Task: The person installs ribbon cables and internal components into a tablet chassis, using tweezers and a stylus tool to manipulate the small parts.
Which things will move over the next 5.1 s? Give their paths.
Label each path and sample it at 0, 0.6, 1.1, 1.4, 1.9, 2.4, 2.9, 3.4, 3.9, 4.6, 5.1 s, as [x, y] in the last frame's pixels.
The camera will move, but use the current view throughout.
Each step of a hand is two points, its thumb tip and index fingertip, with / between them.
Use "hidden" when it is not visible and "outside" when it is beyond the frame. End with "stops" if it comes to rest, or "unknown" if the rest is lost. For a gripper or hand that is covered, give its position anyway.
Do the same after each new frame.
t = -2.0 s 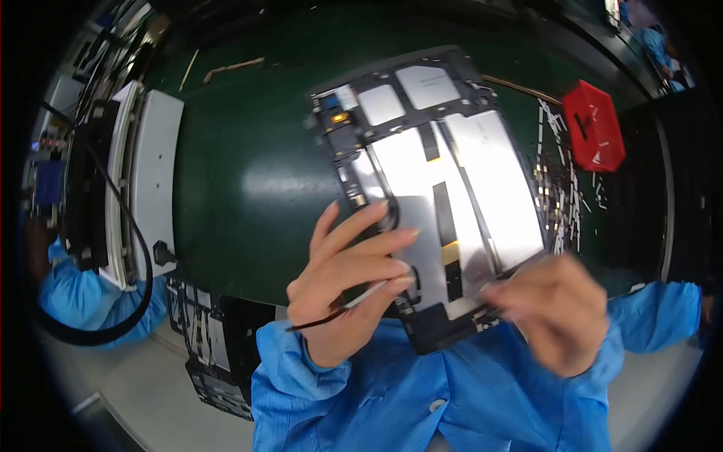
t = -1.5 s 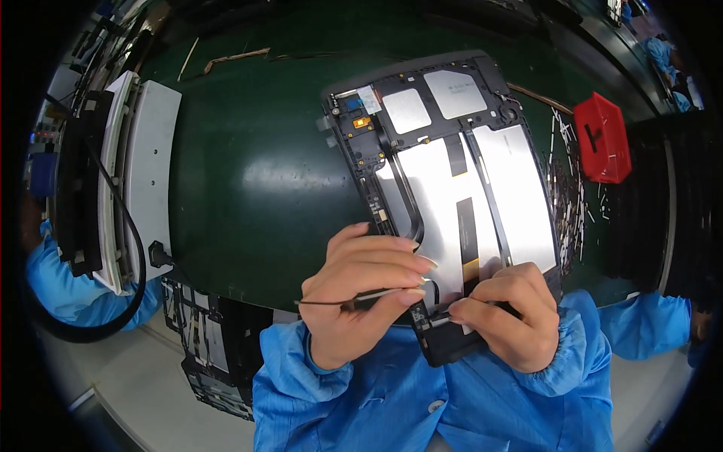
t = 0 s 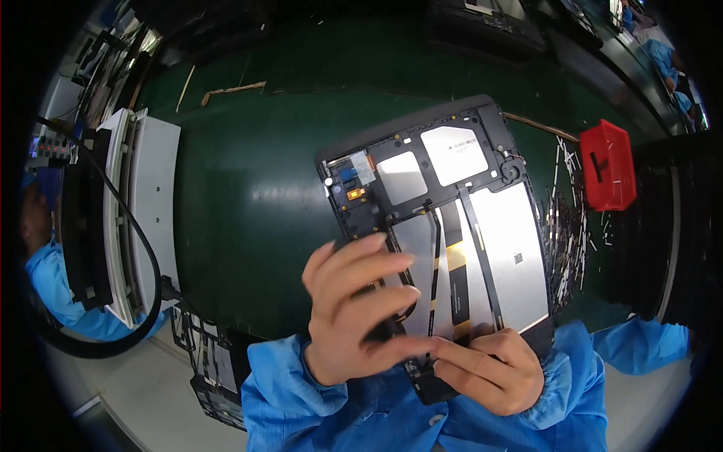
tablet chassis with silver panels: [443, 243] [443, 243] [443, 243] [443, 235] [564, 101] outside outside [498, 5] [498, 5] hidden hidden
thin black ribbon cable: [435, 277] [430, 283] [432, 295] [431, 281] [553, 115] hidden hidden hidden hidden hidden hidden
thin black ribbon cable: hidden hidden hidden hidden hidden hidden hidden hidden [551, 257] [451, 383] [503, 322]
flat black stylus tool: hidden hidden hidden hidden hidden hidden hidden [549, 274] [578, 281] [504, 414] [491, 362]
left hand: [435, 335]/[417, 294] [443, 316]/[419, 249] [397, 325]/[347, 252] [425, 397]/[377, 310] [341, 245]/[312, 126] [291, 141]/[285, 119] [282, 145]/[297, 127] [255, 140]/[283, 119] [264, 276]/[279, 233] [484, 411]/[483, 389] [429, 403]/[410, 348]
right hand: [453, 372]/[449, 365] [440, 382]/[442, 345] [462, 416]/[486, 343] [533, 298]/[535, 254] [655, 162]/[622, 119] [536, 2]/[533, 2] [529, 10]/[529, 6] [548, 280]/[555, 270] [564, 284]/[562, 279] [476, 407]/[478, 397] [451, 351]/[462, 339]

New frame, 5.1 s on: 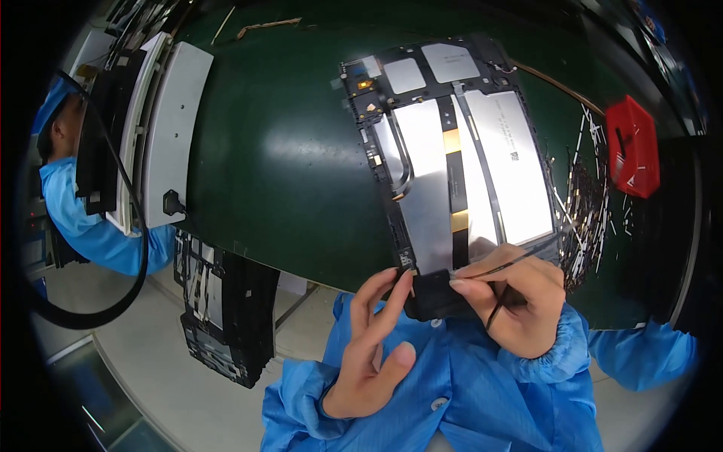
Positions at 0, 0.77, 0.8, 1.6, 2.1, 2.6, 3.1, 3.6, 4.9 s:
thin black ribbon cable: [514, 260] [468, 182] [464, 180] [438, 180] [368, 337] [405, 310] [448, 340] [381, 265] [410, 232]
flat black stylus tool: [497, 308] [437, 266] [437, 267] [426, 267] [418, 302] [472, 338] hidden hidden hidden
white adhesive backing strip: hidden hidden hidden hidden hidden [416, 278] [648, 208] hidden hidden
left hand: [419, 350]/[408, 282] [409, 270]/[393, 259] [409, 269]/[393, 259] [409, 271]/[393, 268] [398, 289]/[392, 281] [406, 321]/[405, 297] [436, 315]/[457, 305] [423, 242]/[424, 225] [423, 225]/[420, 206]
right hand: [453, 286]/[466, 274] [444, 271]/[450, 252] [444, 272]/[449, 253] [438, 278]/[443, 261] [411, 302]/[413, 277] [408, 327]/[418, 300] [666, 202]/[663, 193] [575, 278]/[557, 232] [452, 295]/[440, 265]

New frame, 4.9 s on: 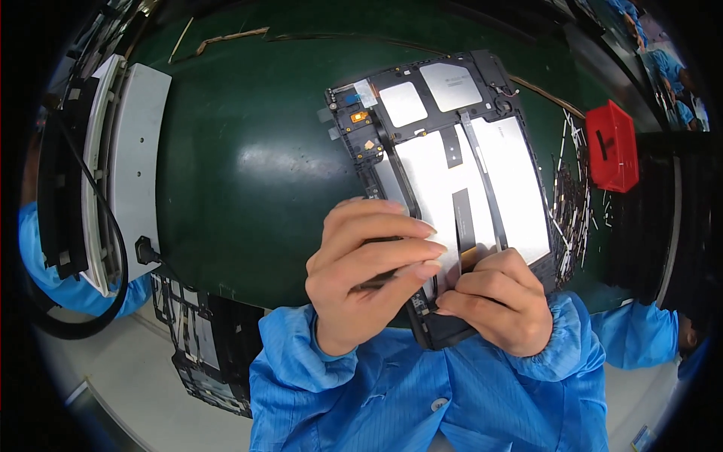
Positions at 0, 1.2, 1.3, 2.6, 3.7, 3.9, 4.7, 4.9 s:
tablet chassis with silver panels: [446, 192] [446, 192] [446, 192] [446, 192] [488, 174] [556, 81] [597, 18] outside
thin black ribbon cable: [418, 269] [436, 242] [434, 241] [433, 210] [470, 203] [536, 81] hidden hidden
left hand: [432, 263]/[432, 248] [429, 230]/[434, 217] [429, 231]/[435, 218] [433, 237]/[431, 186] [406, 396]/[369, 210] [329, 276]/[229, 72] [299, 91]/[292, 57] [305, 85]/[294, 53]
right hand: [462, 321]/[450, 297] [452, 317]/[446, 303] [452, 318]/[446, 302] [431, 351]/[445, 275] [586, 244]/[573, 198] [645, 142]/[619, 117] [642, 64]/[631, 60] [588, 27]/[578, 31]

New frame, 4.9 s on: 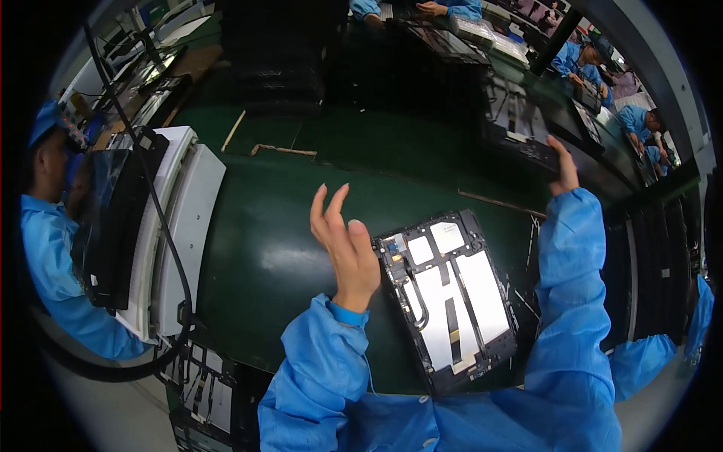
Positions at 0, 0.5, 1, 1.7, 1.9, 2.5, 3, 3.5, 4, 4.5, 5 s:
tablet chassis with silver panels: [517, 116] [491, 136] [469, 119] stops
thin black ribbon cable: hidden hidden hidden hidden [519, 315] [581, 329] [492, 399] [487, 331] [465, 309] [464, 309] [446, 315]
flat black stylus tool: hidden hidden hidden [514, 329] [526, 336] [578, 368] [527, 368] [472, 362] [450, 359] [446, 363] [447, 364]
left hand: [358, 221]/[345, 189] [359, 221]/[349, 191] [351, 220]/[353, 194] [327, 225]/[327, 201] [349, 281]/[343, 248] [524, 391]/[529, 360] [486, 404]/[484, 397] [428, 408]/[424, 372] [412, 371]/[412, 368] [412, 367]/[407, 365] unknown
right hand: [550, 137]/[542, 142] [525, 146]/[520, 150] [504, 125]/[507, 131] [513, 332]/[521, 324] [519, 327]/[523, 326] [549, 361]/[557, 363] [495, 398]/[500, 392] [452, 360]/[460, 355] [444, 365]/[447, 353] [446, 370]/[445, 356] [446, 370]/[446, 359]

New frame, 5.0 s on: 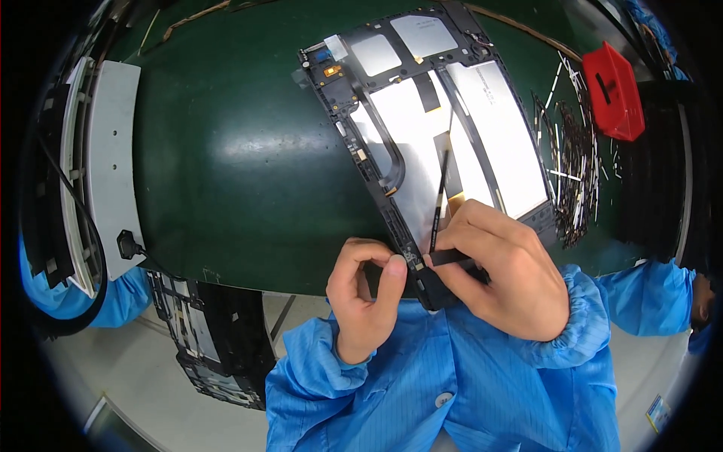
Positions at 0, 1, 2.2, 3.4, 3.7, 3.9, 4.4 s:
thin black ribbon cable: [444, 169] [381, 327] [437, 330] [427, 207] [425, 206] [425, 205] [421, 163]
flat black stylus tool: [450, 257] [447, 284] hidden hidden hidden hidden hidden
right hand: [448, 267]/[447, 248] [420, 292]/[424, 271] [642, 108]/[644, 101] [454, 272]/[447, 252] [453, 273]/[446, 253] [452, 272]/[447, 254] [457, 273]/[449, 259]

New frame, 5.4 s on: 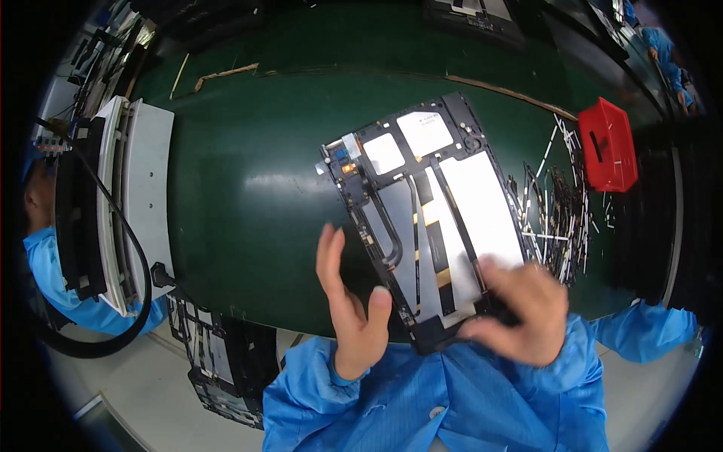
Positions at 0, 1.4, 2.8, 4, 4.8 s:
thin black ribbon cable: hidden hidden [453, 345] [488, 264] [472, 241]
flat black stylus tool: hidden hidden [494, 354] [465, 300] [434, 296]
left hand: [386, 289]/[339, 233] [352, 116]/[335, 79] [489, 358]/[483, 339] [367, 335]/[403, 313] [395, 299]/[386, 281]
right hand: [463, 331]/[484, 261] outside/[551, 3] [465, 363]/[462, 348] [448, 303]/[452, 295] [432, 304]/[435, 291]

